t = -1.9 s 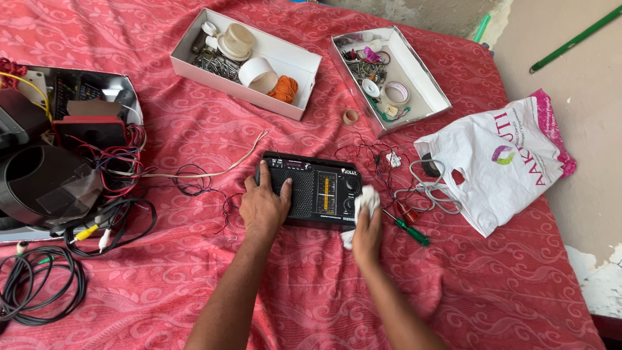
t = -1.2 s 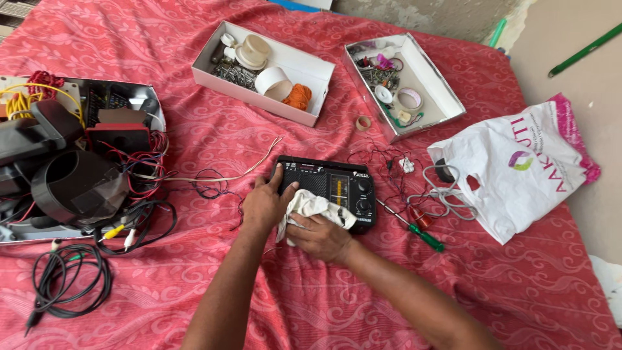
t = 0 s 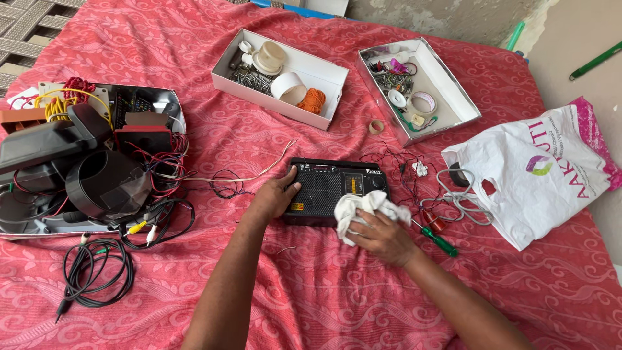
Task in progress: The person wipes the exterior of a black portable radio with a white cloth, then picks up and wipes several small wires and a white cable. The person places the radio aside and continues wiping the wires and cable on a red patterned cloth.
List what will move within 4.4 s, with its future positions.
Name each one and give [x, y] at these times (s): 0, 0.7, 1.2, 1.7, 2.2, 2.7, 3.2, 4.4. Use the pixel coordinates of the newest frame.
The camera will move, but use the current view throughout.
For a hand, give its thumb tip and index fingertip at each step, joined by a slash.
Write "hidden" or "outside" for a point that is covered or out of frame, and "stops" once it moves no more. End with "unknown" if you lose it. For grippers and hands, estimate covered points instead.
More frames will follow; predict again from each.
black portable radio: [333, 190] [312, 205] [377, 190] [316, 196] [331, 196] [330, 202] [342, 186] [339, 187]
white wiping cloth: [365, 209] [339, 180] [335, 184] [352, 171] [333, 160] [354, 169] [347, 212] [361, 206]
left hand: [300, 185]/[295, 166] [297, 184]/[293, 165] [289, 185]/[280, 169] [289, 184]/[283, 173] stops
right hand: [359, 241]/[346, 234] [322, 192]/[330, 175] [305, 207]/[306, 185] [324, 175]/[334, 160] [327, 164]/[339, 161] [307, 160]/[322, 155] [332, 247]/[317, 222] [356, 231]/[345, 227]

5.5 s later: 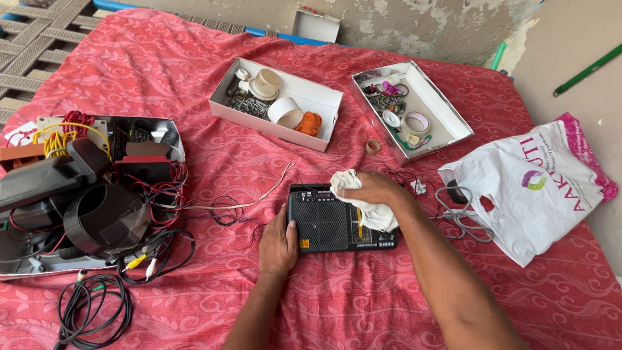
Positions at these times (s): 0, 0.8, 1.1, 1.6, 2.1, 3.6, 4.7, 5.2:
black portable radio: [338, 220] [342, 236] [324, 238] [337, 241] [383, 221] [345, 244] [392, 231] [342, 243]
white wiping cloth: [362, 201] [387, 212] [376, 217] [385, 219] [338, 230] [390, 216] [345, 231] [395, 218]
left hand: [292, 223]/[283, 205] [328, 269]/[296, 229] [327, 271]/[295, 232] [330, 275]/[304, 232] [316, 260]/[312, 234] [324, 265]/[310, 229] [319, 264]/[313, 231] [322, 266]/[313, 226]
right hand: [340, 196]/[350, 186] [386, 220]/[386, 199] [342, 242]/[353, 223] [372, 228]/[380, 208] [298, 261]/[299, 236] [366, 229]/[376, 218] [306, 258]/[300, 246] [365, 237]/[366, 221]

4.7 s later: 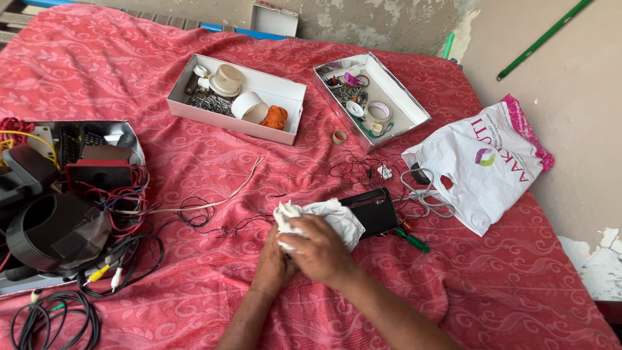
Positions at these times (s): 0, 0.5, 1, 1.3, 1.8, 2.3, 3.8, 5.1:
black portable radio: [367, 214] [321, 230] [323, 228] [313, 231] [328, 226] [363, 210] [357, 209] [332, 220]
white wiping cloth: [323, 217] [369, 200] [368, 200] [364, 204] [369, 191] [309, 213] [306, 219] [362, 181]
right hand: [287, 247]/[280, 236] [343, 221]/[343, 206] [348, 222]/[346, 207] [330, 224]/[330, 206] [350, 210]/[350, 200] [275, 251]/[274, 238] [279, 264]/[270, 245] [362, 181]/[360, 172]

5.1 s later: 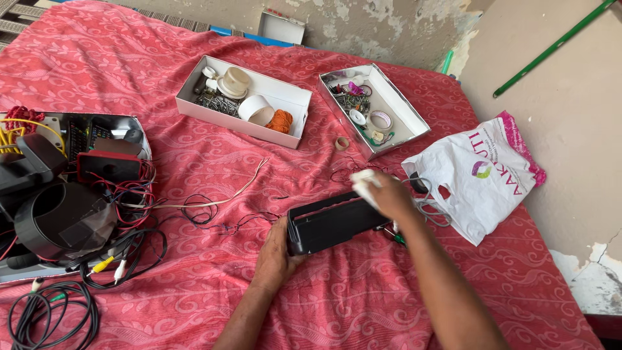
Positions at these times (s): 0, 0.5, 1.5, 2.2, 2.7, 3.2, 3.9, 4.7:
black portable radio: [337, 221] [371, 210] [337, 227] [344, 218] [333, 217] [333, 213] [331, 216] [337, 220]
white wiping cloth: [366, 185] [337, 206] [381, 209] [365, 241] [375, 235] [344, 241] [359, 224] [377, 190]
left hand: [307, 250]/[290, 213] [306, 256]/[297, 233] [319, 263]/[289, 205] [311, 252]/[297, 216] [317, 255]/[301, 224] [313, 256]/[300, 223] [313, 257]/[301, 225] [316, 258]/[287, 215]
right hand: [366, 184]/[365, 175] [279, 232]/[285, 210] [370, 228]/[375, 216] [306, 254]/[319, 241] [366, 242]/[374, 232] [353, 247]/[339, 236] [364, 220]/[359, 211] [374, 193]/[379, 180]

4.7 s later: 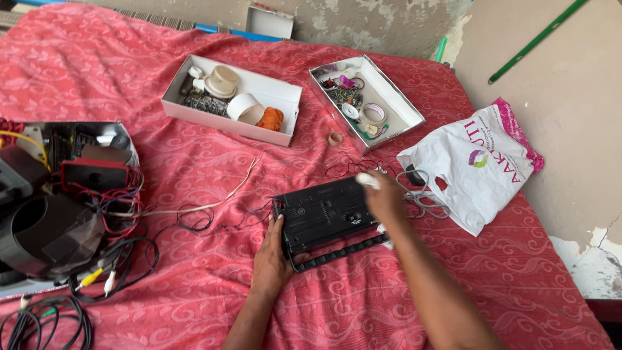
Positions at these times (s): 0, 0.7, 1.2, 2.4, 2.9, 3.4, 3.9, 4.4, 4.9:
black portable radio: [328, 216] [323, 216] [316, 223] [268, 238] [268, 240] [265, 252] [273, 240] [304, 239] [328, 236]
white wiping cloth: [368, 182] [357, 178] [341, 189] [308, 196] [328, 219] [241, 205] [315, 193] [366, 189] [261, 210]
left hand: [310, 256]/[278, 215] [307, 252]/[283, 212] [299, 251]/[286, 220] [232, 270]/[214, 246] [228, 275]/[214, 249] [229, 293]/[229, 258] [229, 277]/[220, 251] [253, 281]/[260, 245] [280, 276]/[280, 258]
right hand: [366, 185]/[369, 171] [352, 187]/[361, 170] [332, 201]/[329, 189] [305, 202]/[303, 189] [321, 212]/[316, 214] [222, 223]/[229, 212] [311, 200]/[313, 201] [356, 200]/[357, 191] [245, 246]/[241, 236]

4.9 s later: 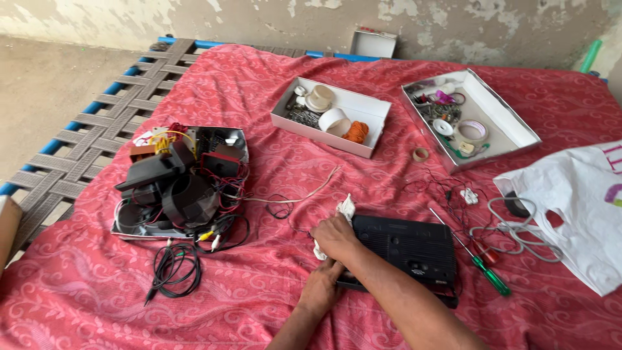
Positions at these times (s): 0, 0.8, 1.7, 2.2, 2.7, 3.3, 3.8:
black portable radio: [400, 253] [397, 247] [259, 220] [83, 185] hidden hidden hidden
white wiping cloth: [340, 216] [470, 284] [453, 280] [451, 281] [468, 294] [453, 291] [461, 293]
orange component with tangled red and black wires: [455, 209] [455, 209] [455, 209] [455, 209] [455, 209] [455, 192] [453, 225]
left hand: [347, 279]/[349, 262] [338, 267]/[346, 238] [179, 261]/[185, 245] [126, 199]/[124, 192] [266, 214]/[260, 212] [478, 248]/[501, 234] [458, 225]/[449, 202]
right hand: [322, 245]/[320, 236] [486, 278]/[477, 266] [476, 262]/[463, 257] [472, 264]/[456, 260] [477, 279]/[478, 279] [464, 271]/[465, 270] [481, 271]/[495, 261]

